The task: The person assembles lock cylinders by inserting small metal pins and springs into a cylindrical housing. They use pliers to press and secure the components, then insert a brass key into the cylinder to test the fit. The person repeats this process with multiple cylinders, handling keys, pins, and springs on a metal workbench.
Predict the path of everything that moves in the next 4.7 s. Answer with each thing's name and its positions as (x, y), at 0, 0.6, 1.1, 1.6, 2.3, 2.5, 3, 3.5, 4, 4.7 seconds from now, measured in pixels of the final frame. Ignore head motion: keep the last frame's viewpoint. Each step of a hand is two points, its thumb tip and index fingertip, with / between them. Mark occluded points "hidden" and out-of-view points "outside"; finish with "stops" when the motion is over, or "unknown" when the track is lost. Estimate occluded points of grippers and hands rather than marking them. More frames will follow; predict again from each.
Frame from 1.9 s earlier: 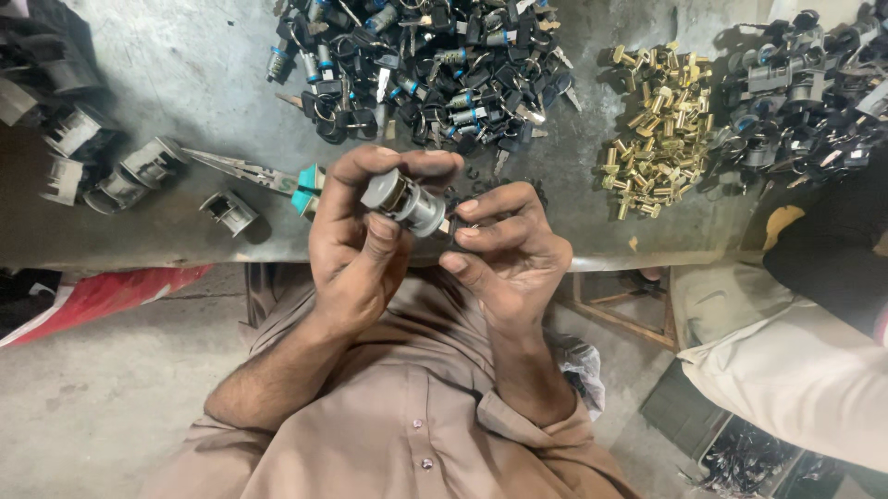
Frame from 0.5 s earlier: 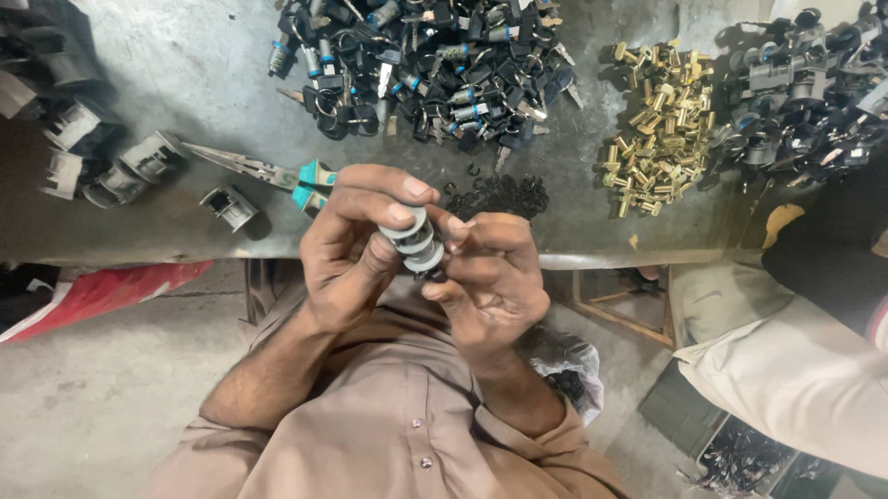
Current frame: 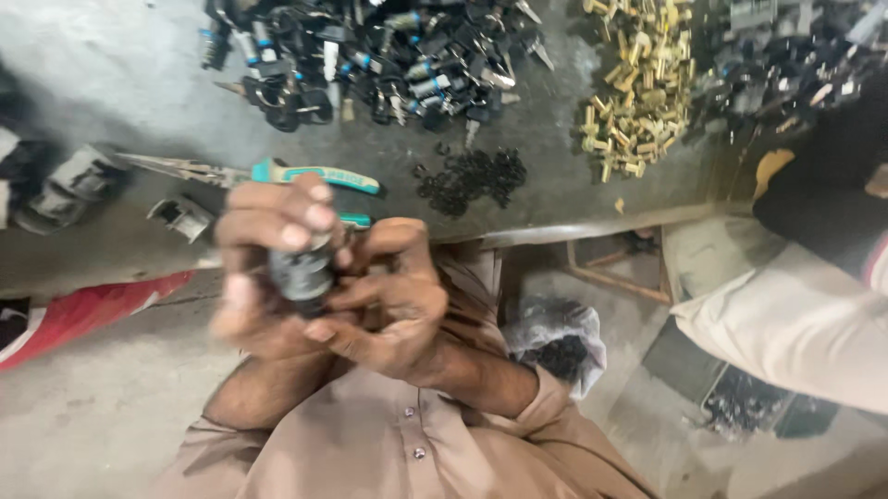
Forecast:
grey lock cylinder housing with key: (302, 272) (237, 259) (241, 261) (255, 258) (318, 257) (318, 260) (322, 259) (254, 246) (210, 262) (227, 310)
teal-handled needle-nose pliers: (253, 182) (253, 182) (253, 182) (253, 182) (253, 182) (253, 182) (253, 182) (253, 182) (263, 182) (390, 284)
small black retaining clip: hidden hidden hidden hidden hidden (369, 259) (329, 251) hidden hidden hidden
left hand: (229, 270)/(294, 235) (165, 263)/(212, 242) (174, 262)/(229, 243) (189, 252)/(247, 232) (254, 237)/(336, 233) (254, 249)/(338, 236) (263, 252)/(341, 226) (287, 213)/(209, 224) (121, 263)/(208, 228) (259, 265)/(252, 283)
right hand: (308, 333)/(333, 298) (476, 186)/(478, 167) (472, 174)/(478, 156) (479, 182)/(483, 169) (444, 227)/(449, 230) (388, 258)/(439, 259) (345, 256)/(403, 281) (331, 312)/(342, 293) (303, 209)/(310, 164) (436, 319)/(413, 290)

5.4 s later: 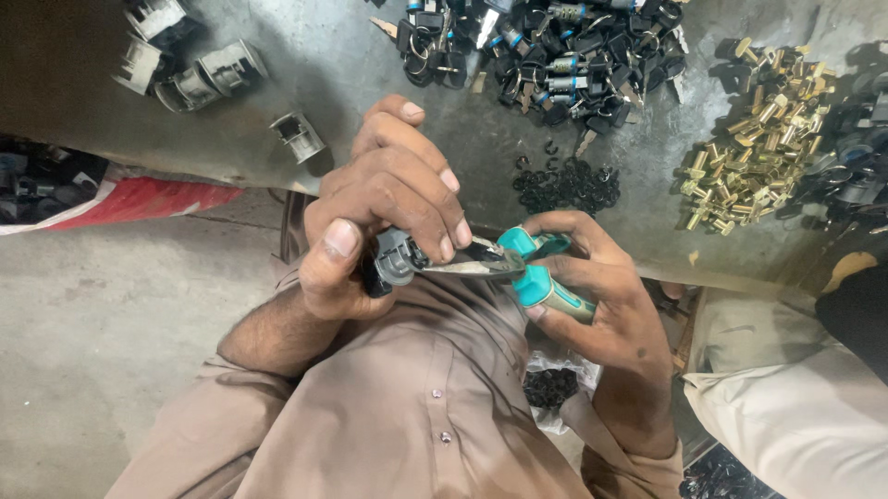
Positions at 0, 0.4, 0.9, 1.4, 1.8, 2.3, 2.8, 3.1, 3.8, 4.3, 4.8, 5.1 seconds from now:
grey lock cylinder housing with key: (393, 259) (414, 270) (456, 272) (330, 221) (366, 192) (509, 181) (473, 210) (424, 187) (425, 201) (429, 235) (434, 251) (448, 257)
teal-handled needle-nose pliers: (516, 263) (530, 276) (531, 293) (418, 148) (437, 133) (437, 133) (437, 133) (437, 133) (550, 238) (608, 267) (624, 282) (649, 299)
left hand: (351, 218)/(435, 249) (377, 239)/(455, 262) (428, 238)/(490, 273) (244, 182)/(354, 204) (290, 167)/(377, 169) (491, 203)/(496, 158) (465, 240)/(459, 180) (411, 218)/(415, 139) (390, 206)/(430, 149) (387, 236)/(445, 194) (402, 253)/(452, 218) (417, 257)/(468, 230)
right hand: (530, 312)/(521, 282) (548, 317)/(554, 246) (533, 347)/(520, 274) (425, 194)/(446, 120) (400, 265)/(434, 209) (518, 222)/(533, 207) (481, 233)/(516, 225) (457, 216)/(494, 174) (557, 291)/(520, 260) (603, 268)/(636, 246) (669, 303)/(687, 281) (683, 309)/(688, 290)

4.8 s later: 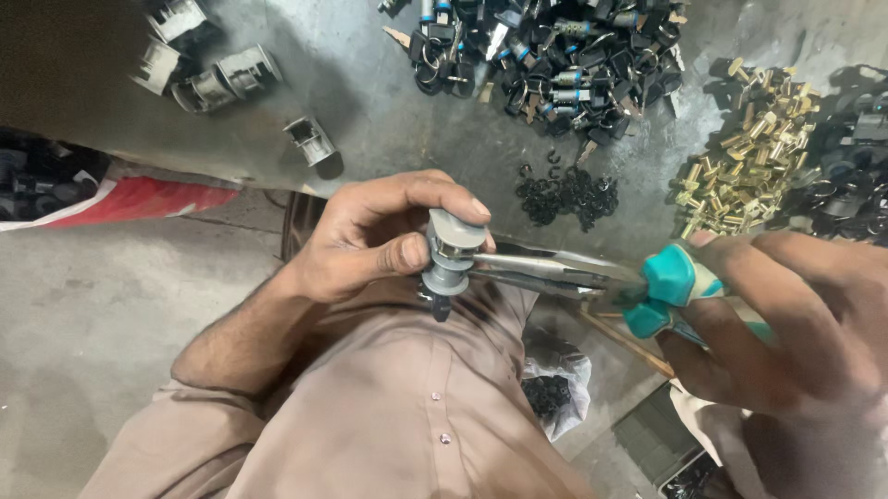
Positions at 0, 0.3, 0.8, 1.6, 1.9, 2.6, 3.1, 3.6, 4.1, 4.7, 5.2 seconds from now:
grey lock cylinder housing with key: (450, 254) (462, 259) (473, 245) (476, 247) (470, 237) (474, 224) (479, 233) (247, 135) (469, 207) (484, 225) (428, 188)
teal-handled needle-nose pliers: (631, 286) (657, 302) (677, 297) (671, 318) (645, 306) (666, 282) (652, 298) (442, 152) (379, 107) stops
left hand: (420, 254)/(466, 222) (434, 259)/(480, 234) (445, 254)/(483, 212) (467, 293)/(479, 220) (468, 261)/(480, 198) (471, 261)/(475, 191) (476, 268)/(487, 204) (228, 155)/(218, 106) (459, 218)/(469, 153) (468, 231)/(487, 182) (411, 199)/(428, 137)
right hand: (671, 307)/(688, 286) (684, 313)/(690, 295) (699, 316)/(708, 295) (696, 346)/(708, 323) (695, 353)/(706, 328) (702, 332)/(712, 301) (709, 367)/(688, 331) (442, 208)/(454, 162) (496, 236)/(471, 220) (522, 241)/(493, 266) (482, 225)/(489, 203)

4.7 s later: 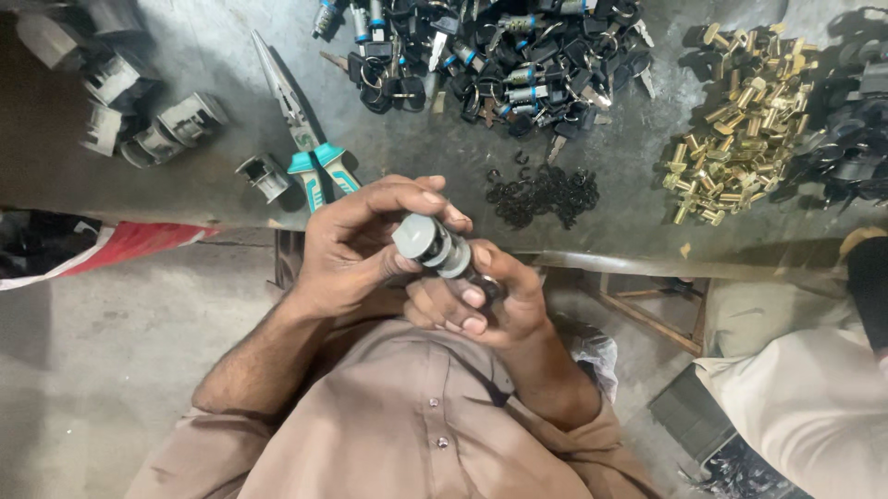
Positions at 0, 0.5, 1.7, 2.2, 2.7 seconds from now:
grey lock cylinder housing with key: (436, 249) (370, 221) (351, 277) (364, 285) (371, 288)
teal-handled needle-nose pliers: (309, 147) (309, 147) (504, 280) (524, 278) (529, 273)
left hand: (416, 261)/(435, 205) (351, 236)/(367, 168) (304, 279)/(371, 227) (322, 290)/(382, 242) (332, 294)/(391, 238)
right hand: (475, 262)/(455, 287) (424, 255)/(436, 229) (522, 276)/(513, 237) (554, 272)/(556, 237) (556, 270)/(566, 239)

